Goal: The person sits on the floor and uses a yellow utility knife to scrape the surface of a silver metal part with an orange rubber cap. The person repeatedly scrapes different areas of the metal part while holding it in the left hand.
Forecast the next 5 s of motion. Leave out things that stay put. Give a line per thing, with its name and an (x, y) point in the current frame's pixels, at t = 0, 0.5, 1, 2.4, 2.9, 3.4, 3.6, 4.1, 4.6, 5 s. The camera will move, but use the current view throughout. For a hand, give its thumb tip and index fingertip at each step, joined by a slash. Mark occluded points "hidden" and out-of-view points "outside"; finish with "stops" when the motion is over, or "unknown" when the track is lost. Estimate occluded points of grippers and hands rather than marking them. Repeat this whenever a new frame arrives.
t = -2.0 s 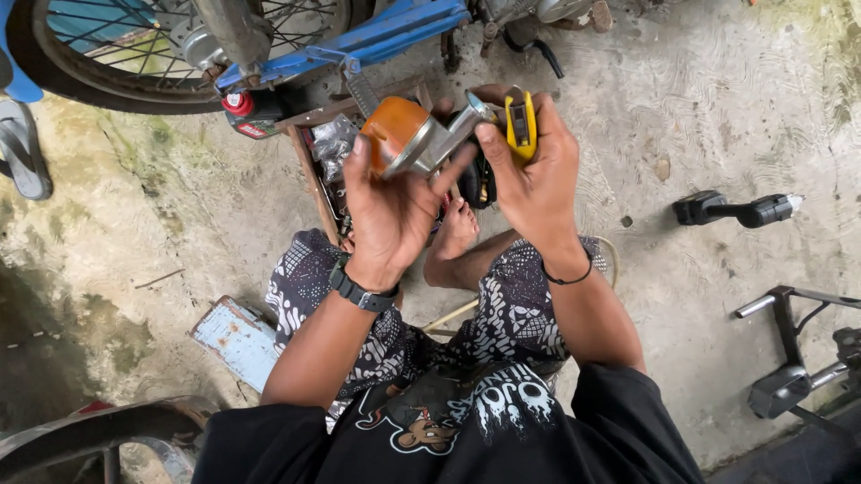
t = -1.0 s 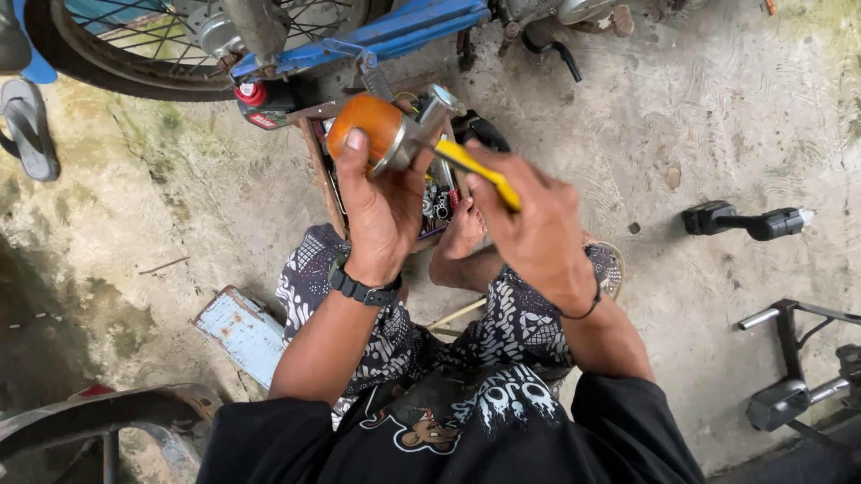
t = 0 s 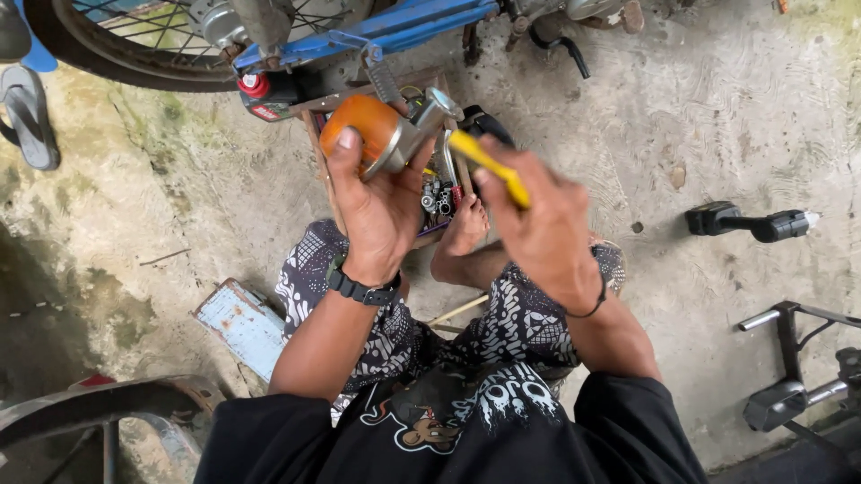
yellow utility knife: (487, 161) (497, 153) (498, 152) (496, 152) (487, 154) (476, 163) (481, 164) (479, 160) (442, 180) (435, 195)
right hand: (482, 174)/(484, 154) (486, 171)/(489, 153) (489, 170)/(488, 148) (485, 169)/(488, 155) (480, 174)/(478, 147) (476, 175)/(477, 151) (476, 178)/(477, 154) (477, 172)/(478, 149) (448, 200)/(452, 186) (445, 208)/(451, 198)

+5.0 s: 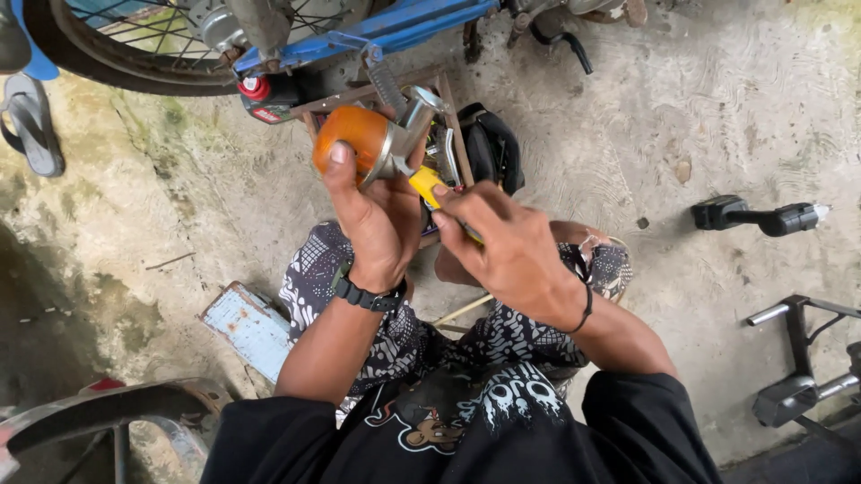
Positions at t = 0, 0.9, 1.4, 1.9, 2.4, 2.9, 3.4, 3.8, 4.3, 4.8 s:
yellow utility knife: (439, 198) (456, 181) (457, 184) (441, 197) (444, 193) (451, 182) (442, 190) (447, 183) (444, 188) (441, 196)
left hand: (343, 148)/(364, 116) (341, 155)/(365, 119) (337, 154)/(363, 120) (336, 151)/(363, 117) (329, 153)/(361, 117) (331, 156)/(354, 117) (325, 159)/(345, 113) (333, 158)/(354, 122) stops

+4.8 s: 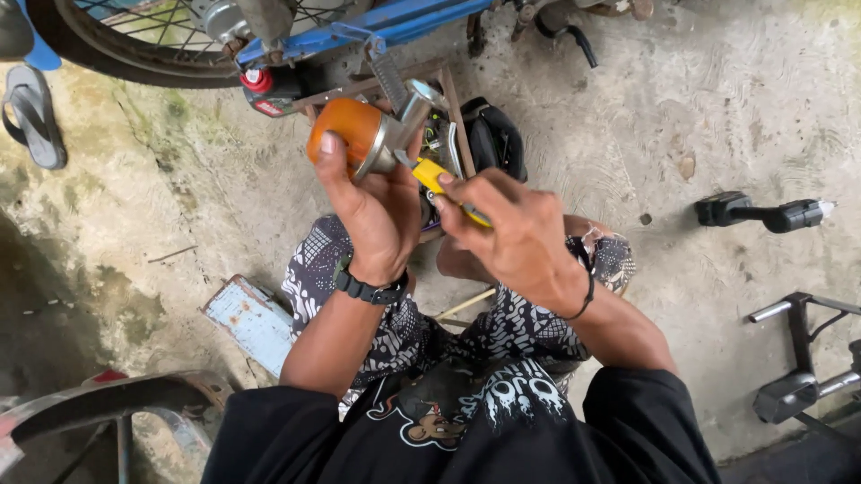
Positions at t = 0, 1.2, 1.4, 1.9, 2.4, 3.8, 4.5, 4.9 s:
silver metal turn signal with orange cap: (370, 136) (370, 137) (369, 138) (364, 137) (363, 137) (253, 97) (379, 121) (383, 124)
yellow utility knife: (445, 187) (447, 176) (448, 176) (442, 180) (441, 181) outside (445, 140) (451, 151)
left hand: (333, 142)/(359, 109) (332, 148)/(363, 111) (330, 147)/(358, 108) (321, 147)/(355, 108) (323, 149)/(357, 109) (200, 119)/(231, 74) (349, 129)/(352, 91) (362, 135)/(364, 97)
right hand: (441, 208)/(455, 197) (433, 201)/(448, 191) (432, 196)/(445, 191) (431, 200)/(444, 189) (436, 203)/(442, 186) outside (455, 167)/(432, 133) (463, 162)/(443, 125)

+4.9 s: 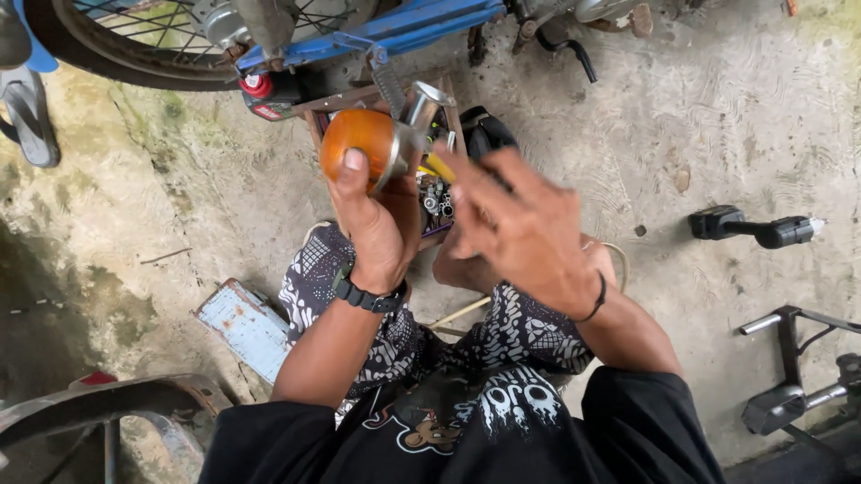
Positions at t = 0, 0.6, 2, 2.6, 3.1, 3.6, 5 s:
yellow utility knife: (448, 172) (445, 193) (459, 173) (447, 195) (454, 184) (460, 169) (458, 179)
left hand: (359, 156)/(361, 116) (361, 158)/(366, 119) (355, 152)/(373, 118) (348, 152)/(369, 126) (343, 151)/(364, 122) (339, 149)/(365, 122) (332, 152)/(366, 124)
right hand: (460, 182)/(440, 147) (452, 197)/(439, 163) (463, 185)/(450, 154) (452, 195)/(438, 165) (451, 193)/(442, 161) (451, 191)/(443, 160) (442, 198)/(430, 172)

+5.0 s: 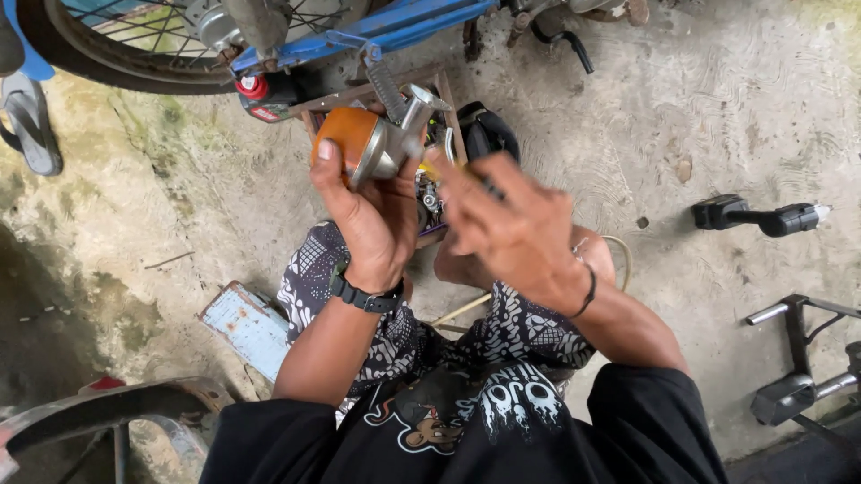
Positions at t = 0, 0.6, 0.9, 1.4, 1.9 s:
yellow utility knife: (453, 175) (466, 157) (446, 181) stops
right hand: (438, 194)/(425, 168) (450, 179)/(439, 150) (445, 185)/(429, 160) (441, 191)/(430, 165) (437, 193)/(429, 164)

